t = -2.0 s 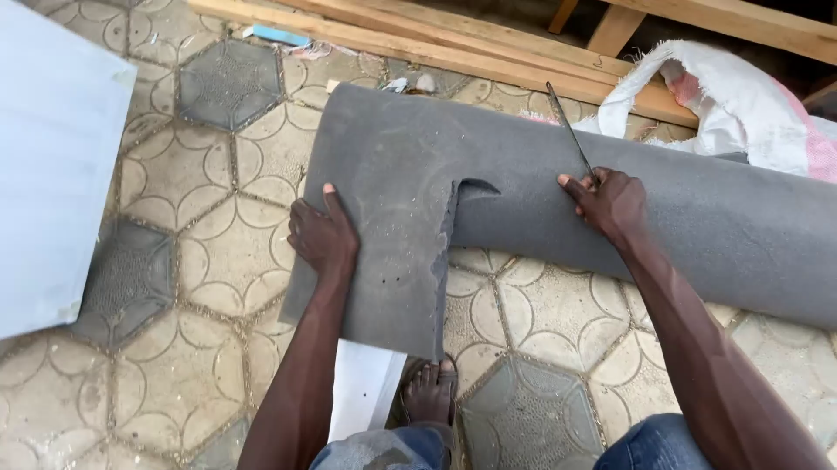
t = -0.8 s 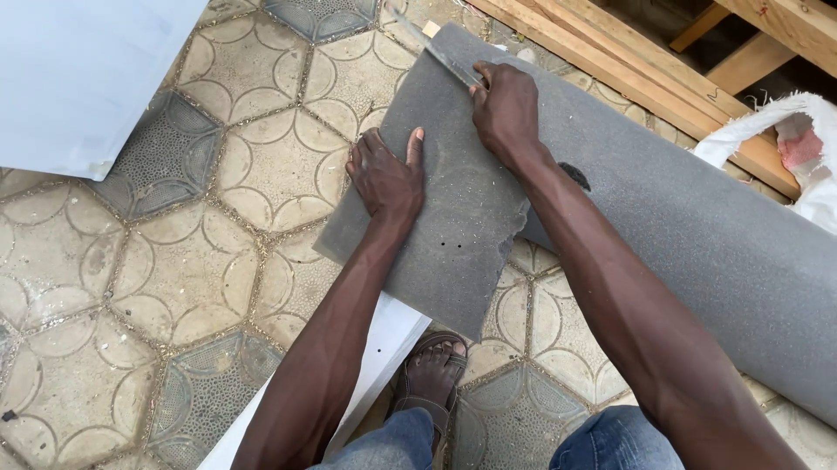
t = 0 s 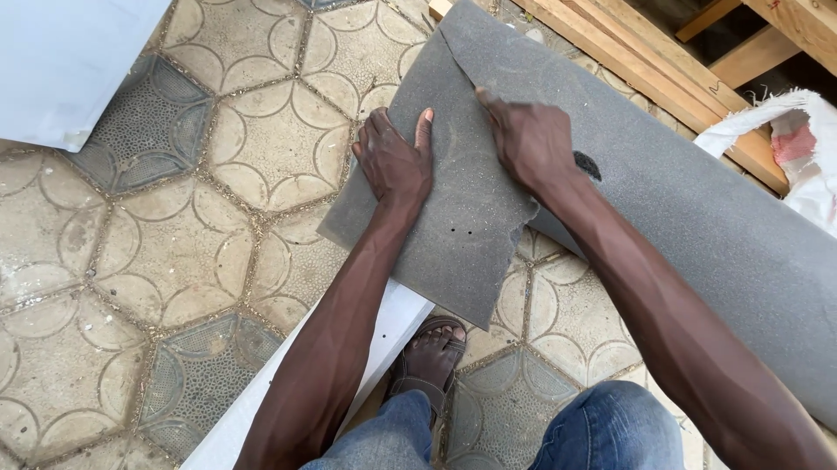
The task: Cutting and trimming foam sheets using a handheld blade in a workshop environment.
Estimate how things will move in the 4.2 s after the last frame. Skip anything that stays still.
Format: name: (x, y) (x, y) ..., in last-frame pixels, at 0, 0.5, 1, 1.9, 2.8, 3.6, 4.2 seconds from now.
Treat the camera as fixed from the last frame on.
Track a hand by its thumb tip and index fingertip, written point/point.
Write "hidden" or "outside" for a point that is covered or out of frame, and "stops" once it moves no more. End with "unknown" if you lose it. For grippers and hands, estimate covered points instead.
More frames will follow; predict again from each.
long thin metal blade: (460, 63) (452, 53) (460, 67) (513, 149) hidden (505, 39) (508, 39)
grey foam piece with two small holes: (438, 202) (438, 202) (438, 202) (431, 197) (257, 197) stops
left hand: (428, 111)/(375, 109) (432, 114)/(386, 116) (428, 110)/(383, 114) (410, 118)/(373, 124) (470, 81)/(513, 34) (487, 120)/(516, 98) (477, 129)/(513, 89)
right hand: (488, 105)/(490, 116) (476, 88)/(477, 96) (492, 110)/(485, 108) (568, 220)/(552, 195) (595, 40)/(582, 32) (522, 85)/(528, 82) (519, 79)/(530, 69)

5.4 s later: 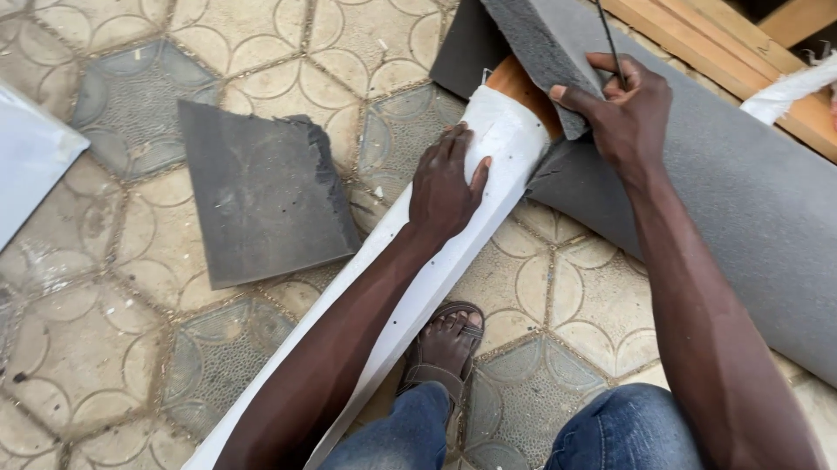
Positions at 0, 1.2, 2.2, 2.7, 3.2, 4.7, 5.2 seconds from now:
long thin metal blade: (609, 39) (659, 106) outside outside outside outside outside
grey foam piece with two small holes: (262, 193) (256, 150) outside outside outside (821, 207) outside
left hand: (486, 158)/(472, 133) (263, 217)/(270, 213) (551, 151)/(542, 116) (521, 125)/(497, 112) unknown
right hand: (559, 88)/(585, 66) (684, 205)/(643, 226) outside outside outside outside outside/(813, 240)

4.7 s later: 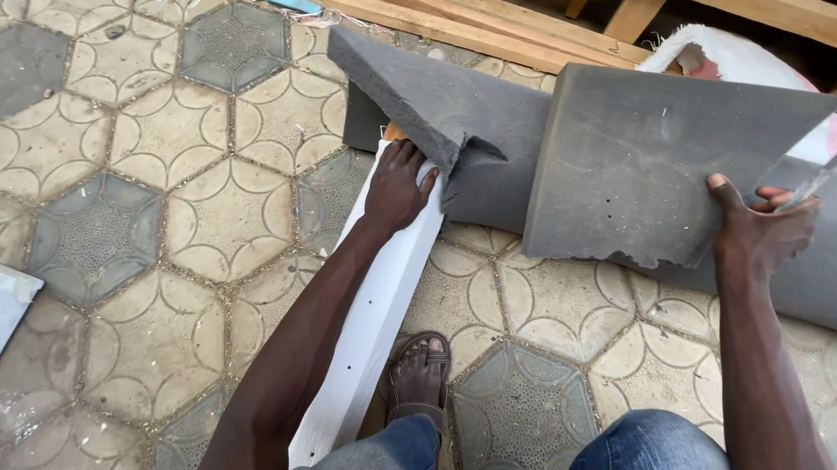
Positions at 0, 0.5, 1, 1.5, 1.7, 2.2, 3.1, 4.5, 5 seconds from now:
long thin metal blade: (808, 187) (710, 91) (690, 95) (678, 54) (675, 44) (665, 113) (651, 228) (812, 210) outside
grey foam piece with two small holes: (667, 163) (654, 168) (671, 170) (677, 164) (677, 164) (677, 164) (677, 164) (640, 176) (749, 134)
left hand: (435, 170)/(428, 153) (572, 194)/(570, 178) (657, 151)/(655, 96) (649, 148)/(655, 97) (649, 146)/(653, 96) (649, 147)/(650, 98) (647, 147)/(644, 99) (554, 218)/(522, 224) (655, 159)/(589, 190)
right hand: (713, 174)/(766, 197) (690, 174)/(662, 192) (690, 159)/(685, 167) (658, 147)/(682, 102) (655, 147)/(676, 102) (654, 207)/(662, 176) (637, 318)/(651, 273) (710, 240)/(713, 253) outside/(810, 325)

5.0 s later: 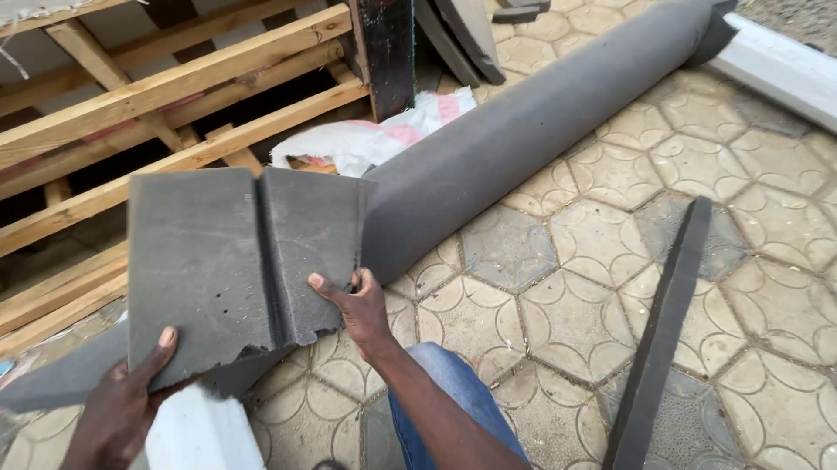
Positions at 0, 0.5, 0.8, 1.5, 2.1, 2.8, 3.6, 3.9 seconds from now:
long thin metal blade: (360, 235) (515, 248) (418, 298) (188, 416) outside (207, 467) (289, 409) (327, 344)
grey foam piece with two small holes: (216, 268) outside outside outside outside outside stops
wedge-shaped grey foam offcut: (318, 248) (494, 259) (502, 276) (486, 292) stops
left hand: (172, 329)/(194, 347) outside outside outside outside outside outside outside
right hand: (316, 278)/(357, 285) (502, 284)/(526, 315) (468, 300)/(475, 320) (255, 418)/(279, 422) outside (250, 447)/(260, 439) (333, 367)/(319, 375) (350, 313)/(353, 313)

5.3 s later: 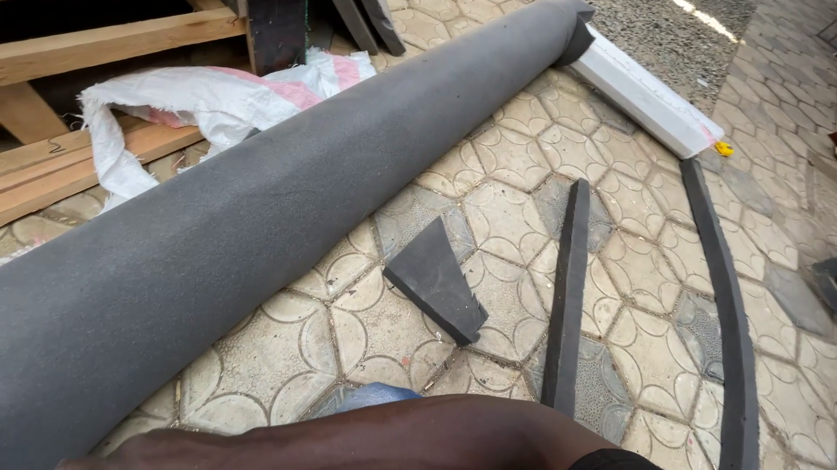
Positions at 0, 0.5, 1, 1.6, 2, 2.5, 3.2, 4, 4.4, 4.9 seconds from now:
long thin metal blade: hidden (67, 350) outside (9, 243) (16, 243) (15, 247) (24, 242) (38, 216) outside outside
grey foam piece with two small holes: hidden (24, 431) outside outside outside outside outside outside outside outside

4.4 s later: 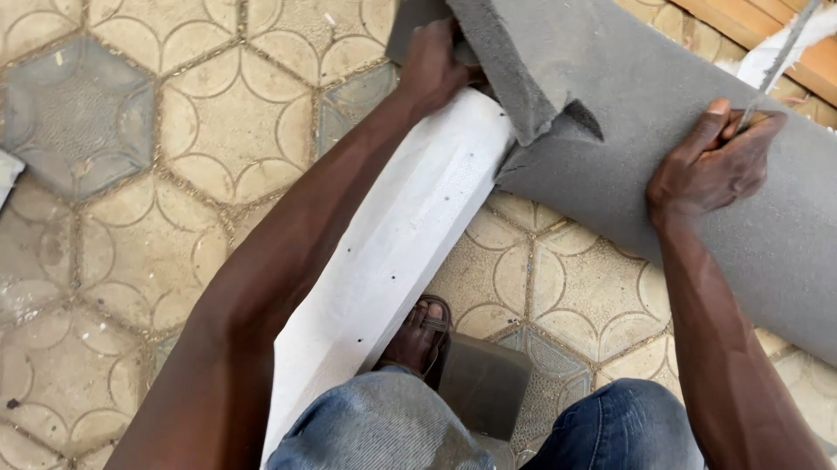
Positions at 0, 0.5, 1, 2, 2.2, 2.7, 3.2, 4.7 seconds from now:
long thin metal blade: (782, 59) (783, 68) (783, 48) hidden hidden outside outside outside
grey foam piece with two small holes: (464, 52) (445, 59) (446, 56) (446, 50) (446, 50) (446, 50) hidden (437, 59)
left hand: (495, 72)/(477, 40) (443, 21)/outside (497, 40)/(484, 17) (488, 77)/(431, 30) (484, 84)/(438, 30) (390, 52)/(381, 23) (490, 24)/outside (430, 75)/(426, 41)
right hand: (726, 109)/(757, 110) (733, 114)/(739, 136) (735, 113)/(733, 127) outside outside outside outside outside

